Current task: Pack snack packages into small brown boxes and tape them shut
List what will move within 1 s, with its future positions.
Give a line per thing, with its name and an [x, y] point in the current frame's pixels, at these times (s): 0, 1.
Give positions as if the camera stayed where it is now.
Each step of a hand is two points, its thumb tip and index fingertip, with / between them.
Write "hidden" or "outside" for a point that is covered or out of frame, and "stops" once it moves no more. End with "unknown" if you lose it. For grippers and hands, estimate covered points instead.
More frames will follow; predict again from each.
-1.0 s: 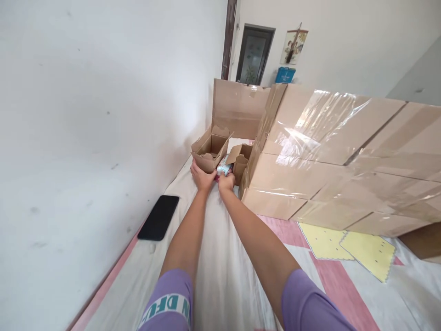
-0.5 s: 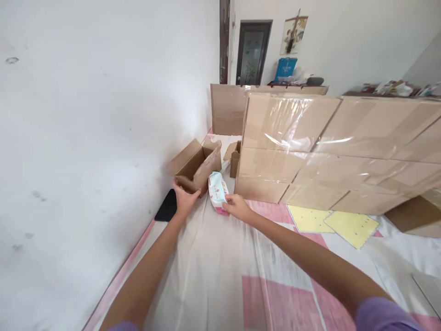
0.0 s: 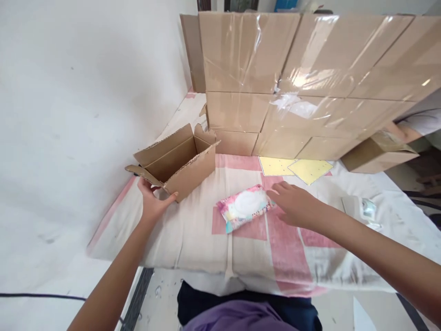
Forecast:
small brown cardboard box: [176, 164] [213, 217]
pink and blue snack package: [244, 207] [258, 209]
left hand: [178, 193]/[150, 174] [222, 246]/[207, 206]
right hand: [280, 207]/[268, 200] [294, 200]/[284, 174]

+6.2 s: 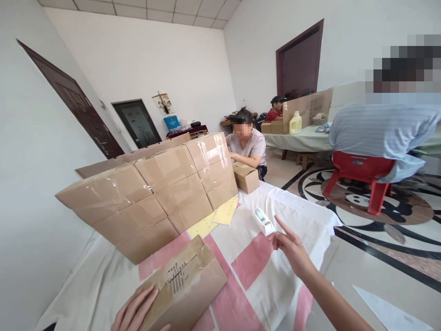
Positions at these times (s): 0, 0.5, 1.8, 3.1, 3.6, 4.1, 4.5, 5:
small brown cardboard box: hidden [188, 277] [188, 258] [188, 258] [188, 258] [173, 288] [178, 280] [179, 277]
strip of clear tape: hidden hidden hidden [258, 216] [229, 278] [167, 279] [153, 270] [162, 274]
right hand: [278, 230]/[275, 216] [275, 243]/[271, 245] [267, 223]/[272, 223] [273, 217]/[275, 221] [226, 288]/[222, 284] [186, 267]/[178, 245] [179, 274]/[175, 257] [180, 272]/[175, 256]

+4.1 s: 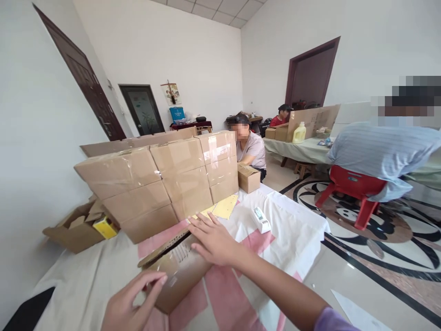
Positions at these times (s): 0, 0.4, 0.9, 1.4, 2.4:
small brown cardboard box: [176, 267] [178, 262] [179, 259] [181, 256] [291, 198]
strip of clear tape: [176, 256] [161, 248] [168, 253] [177, 248] [293, 190]
left hand: [160, 277]/[159, 280] [140, 260]/[139, 267] [151, 265]/[150, 271] [158, 267]/[153, 256] [220, 310]/[221, 286]
right hand: [193, 248]/[186, 228] [184, 254]/[180, 239] [185, 253]/[180, 239] [201, 253]/[199, 217] [291, 204]/[317, 194]

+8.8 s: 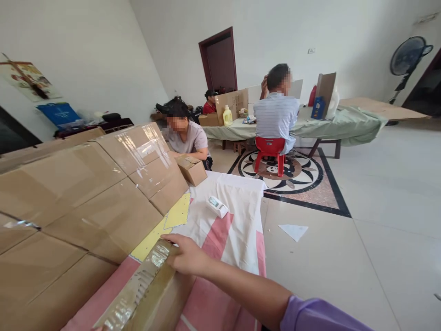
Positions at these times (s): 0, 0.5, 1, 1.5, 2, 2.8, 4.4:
small brown cardboard box: [148, 294] [147, 287] [146, 278] [146, 278] [146, 278] [146, 278] outside
strip of clear tape: hidden hidden hidden hidden hidden [224, 209] [143, 311]
right hand: [168, 264]/[159, 238] [232, 213]/[228, 211] [229, 204]/[225, 205] [221, 205]/[221, 206] [217, 202]/[219, 201] [223, 210]/[226, 214] [166, 282]/[141, 279]

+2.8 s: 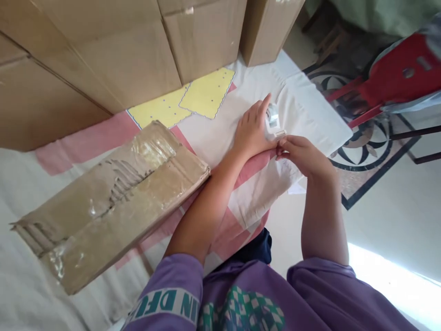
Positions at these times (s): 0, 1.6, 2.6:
small brown cardboard box: [114, 202] [145, 186] [162, 181]
strip of clear tape: [279, 141] [118, 270] [89, 201]
left hand: [280, 139]/[271, 98] [107, 319]/[125, 298] [54, 242]/[55, 236]
right hand: [276, 142]/[276, 149] [176, 247]/[109, 229] [145, 205]/[120, 178]

